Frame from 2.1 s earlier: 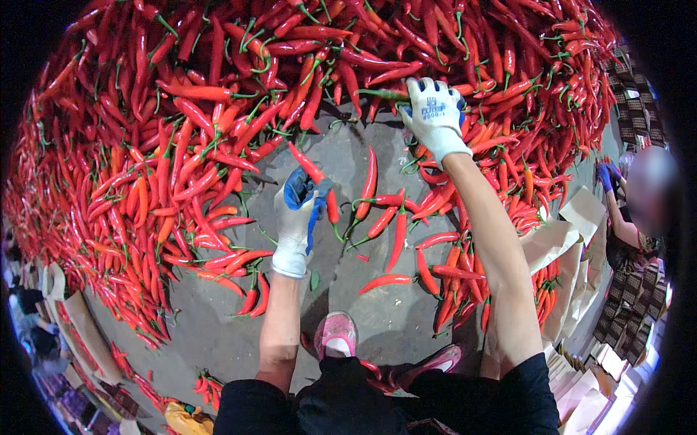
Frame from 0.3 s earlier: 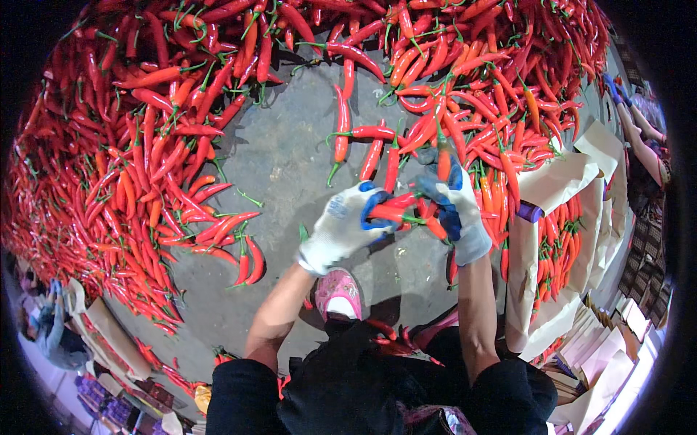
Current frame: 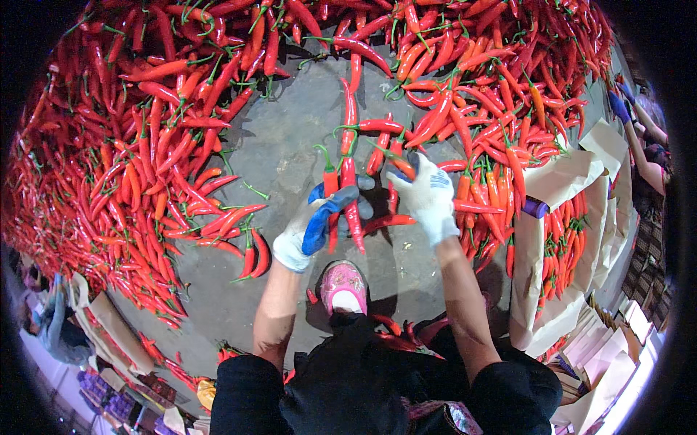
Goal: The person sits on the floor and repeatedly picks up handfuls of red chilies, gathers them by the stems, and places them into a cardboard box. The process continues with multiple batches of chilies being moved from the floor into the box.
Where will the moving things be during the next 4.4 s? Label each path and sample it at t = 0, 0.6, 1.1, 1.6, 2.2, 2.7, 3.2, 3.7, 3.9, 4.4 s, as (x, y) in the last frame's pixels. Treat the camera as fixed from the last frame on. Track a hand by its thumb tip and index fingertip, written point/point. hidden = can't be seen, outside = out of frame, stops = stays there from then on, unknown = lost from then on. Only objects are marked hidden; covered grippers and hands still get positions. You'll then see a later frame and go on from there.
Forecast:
bunch of red chilies: (342, 201) (322, 182) (310, 168) (396, 246) (354, 178) (382, 220) (380, 159) (407, 279) (389, 220) (364, 220)
bunch of red and orange chilies: (403, 166) (373, 126) (455, 162) (490, 191) (481, 169) (432, 103) (478, 181) (500, 191) (482, 194) (415, 213)
left hand: (350, 191)/(364, 186) (322, 178)/(344, 160) (321, 173)/(325, 158) (386, 255)/(399, 229) (343, 169)/(362, 157) (371, 219)/(381, 202) (367, 169)/(368, 145) (400, 282)/(405, 252) (389, 234)/(388, 207) (365, 219)/(377, 221)
right hand: (391, 177)/(412, 162) (380, 142)/(390, 117) (464, 140)/(446, 130) (489, 180)/(481, 173) (465, 158)/(457, 150) (419, 117)/(443, 107) (489, 185)/(481, 160) (512, 196)/(502, 167) (495, 199)/(483, 172) (414, 211)/(408, 194)

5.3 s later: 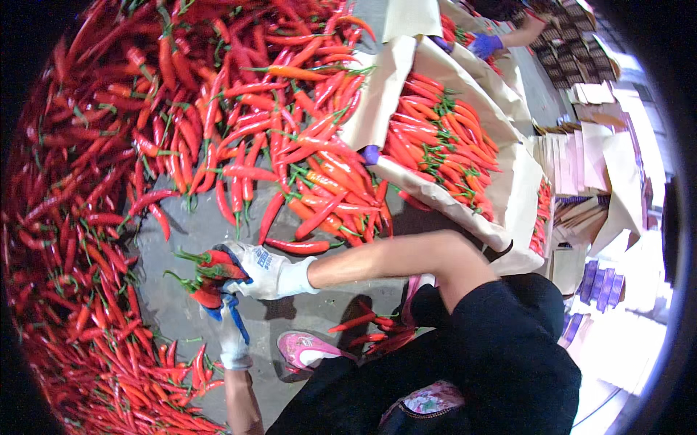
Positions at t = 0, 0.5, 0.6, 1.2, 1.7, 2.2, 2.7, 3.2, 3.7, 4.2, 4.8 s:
bunch of red chilies: (211, 277) (337, 220) (399, 214) (428, 188) (428, 188) hidden hidden hidden hidden hidden hidden
loose handful of red chilies: hidden hidden hidden hidden hidden hidden hidden hidden hidden (25, 201) (179, 240)
left hand: (227, 293)/(225, 284) (389, 232)/(391, 228) (447, 215)/(443, 212) (496, 189)/(500, 195) (478, 210)/(471, 207) (192, 215)/(194, 204) unknown
right hand: (229, 291)/(223, 247) (411, 214)/(400, 182) (463, 199)/(447, 176) (490, 157)/(488, 144) (492, 168)/(492, 155) (309, 197)/(283, 167) (45, 203)/(35, 156) unknown

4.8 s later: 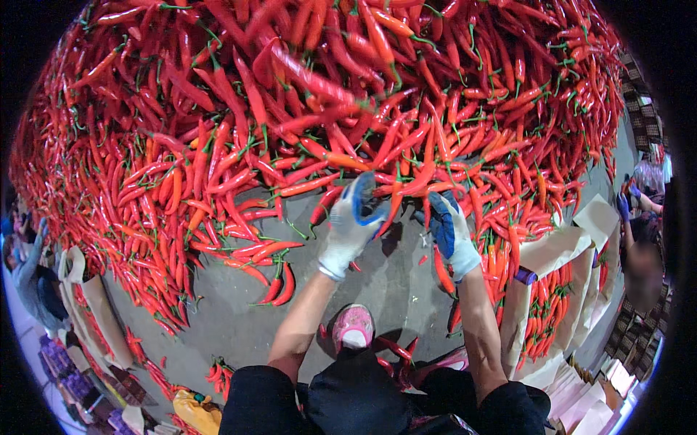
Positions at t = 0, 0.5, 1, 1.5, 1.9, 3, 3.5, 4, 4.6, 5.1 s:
loose handful of red chilies: (405, 179) (384, 211) (384, 211) (384, 211) hidden hidden hidden hidden hidden hidden
bunch of red chilies: hidden hidden hidden hidden hidden (351, 273) (348, 264) (377, 293) (334, 256) (343, 231)
left hand: (381, 208)/(364, 177) (342, 244)/(340, 224) (334, 230)/(327, 213) (337, 238)/(334, 222) (327, 246)/(325, 232) (357, 285)/(341, 255) (359, 270)/(363, 258) (356, 298)/(378, 276) (335, 257)/(342, 245) (355, 231)/(353, 222)
right hand: (430, 197)/(424, 189) (441, 220)/(442, 207) (361, 252)/(377, 240) (468, 269)/(469, 253) (390, 255)/(406, 233) (491, 251)/(494, 236) (410, 241)/(417, 231) (368, 223)/(356, 213) (406, 333)/(406, 323) (388, 251)/(408, 227)

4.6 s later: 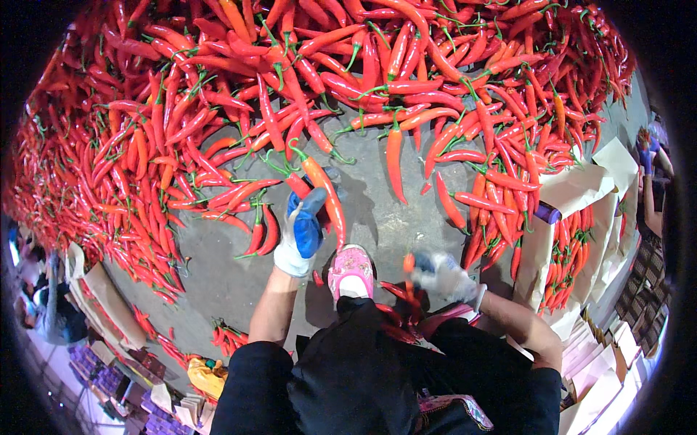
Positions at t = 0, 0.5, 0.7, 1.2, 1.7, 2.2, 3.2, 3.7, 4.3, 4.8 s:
bunch of red chilies: (316, 190) (323, 160) (318, 121) (342, 162) (332, 104) (331, 177) (277, 206) (357, 189) (363, 201) (365, 194)
bunch of red and orange chilies: hidden (388, 158) (416, 137) (438, 129) (459, 140) (391, 108) (357, 163) (404, 181) (409, 189) (395, 193)
left hand: (316, 191)/(326, 176) (337, 158)/(334, 148) (341, 124)/(325, 97) (353, 168)/(342, 140) (348, 106)/(314, 100) (331, 186)/(328, 164) (269, 218)/(278, 178) (377, 199)/(371, 182) (384, 211)/(378, 192) (359, 203)/(355, 182)
right hand: (411, 277)/(411, 265) (383, 181)/(405, 152) (409, 159)/(421, 137) (435, 140)/(441, 114) (464, 124)/(457, 114) (413, 113)/(391, 91) (375, 151)/(366, 138) (388, 183)/(392, 174) (382, 203)/(392, 185) (375, 207)/(387, 179)

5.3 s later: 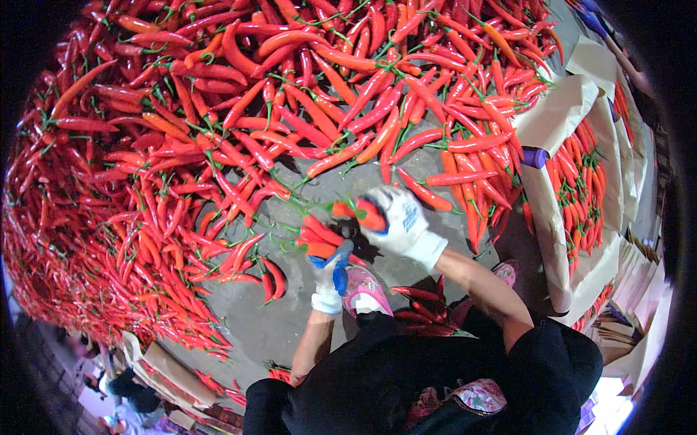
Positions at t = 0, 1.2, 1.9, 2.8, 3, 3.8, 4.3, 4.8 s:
bunch of red chilies: (322, 239) (313, 239) (323, 235) (336, 234) (337, 243) (302, 182) (310, 194) (365, 186)
bunch of red and orange chilies: (359, 213) (332, 187) (334, 164) (368, 212) (374, 218) (375, 205) (411, 183) (395, 195)
left hand: (346, 242)/(331, 225) (331, 235)/(329, 226) (342, 228)/(338, 220) (359, 237)/(352, 229) (361, 247)/(352, 234) (307, 198)/(281, 171) (328, 207)/(310, 191) (364, 207)/(345, 183)
right hand: (368, 230)/(364, 195) (351, 200)/(345, 163) (357, 169)/(343, 142) (371, 236)/(374, 227) (366, 244)/(367, 234) (360, 217)/(358, 204) (391, 191)/(395, 184) (376, 208)/(376, 195)

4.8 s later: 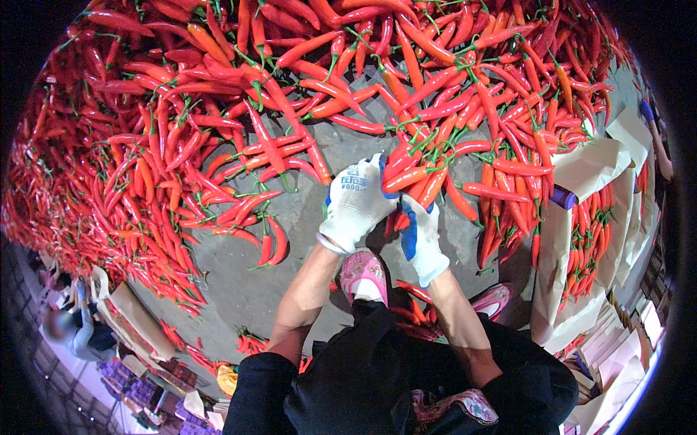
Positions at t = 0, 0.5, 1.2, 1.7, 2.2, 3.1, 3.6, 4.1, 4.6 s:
bunch of red chilies: (401, 172) (373, 191) (383, 184) (400, 174) (515, 214) (581, 224) (581, 223) (580, 222) (587, 227)
bunch of red and orange chilies: (425, 190) (445, 194) (417, 185) hidden hidden hidden hidden hidden hidden
left hand: (395, 193)/(381, 163) (395, 209)/(385, 176) (376, 204)/(370, 178) (397, 191)/(387, 166) (498, 238)/(495, 201) (566, 220)/(577, 210) (559, 209)/(567, 201) (558, 214)/(563, 212) (556, 267)/(569, 261)
right hand: (403, 197)/(405, 184) (401, 204)/(413, 182) (392, 199)/(398, 172) (399, 207)/(399, 185) (486, 247)/(480, 231) (601, 266)/(598, 244) (585, 237)/(589, 224) (577, 245)/(584, 236) (611, 257)/(619, 247)

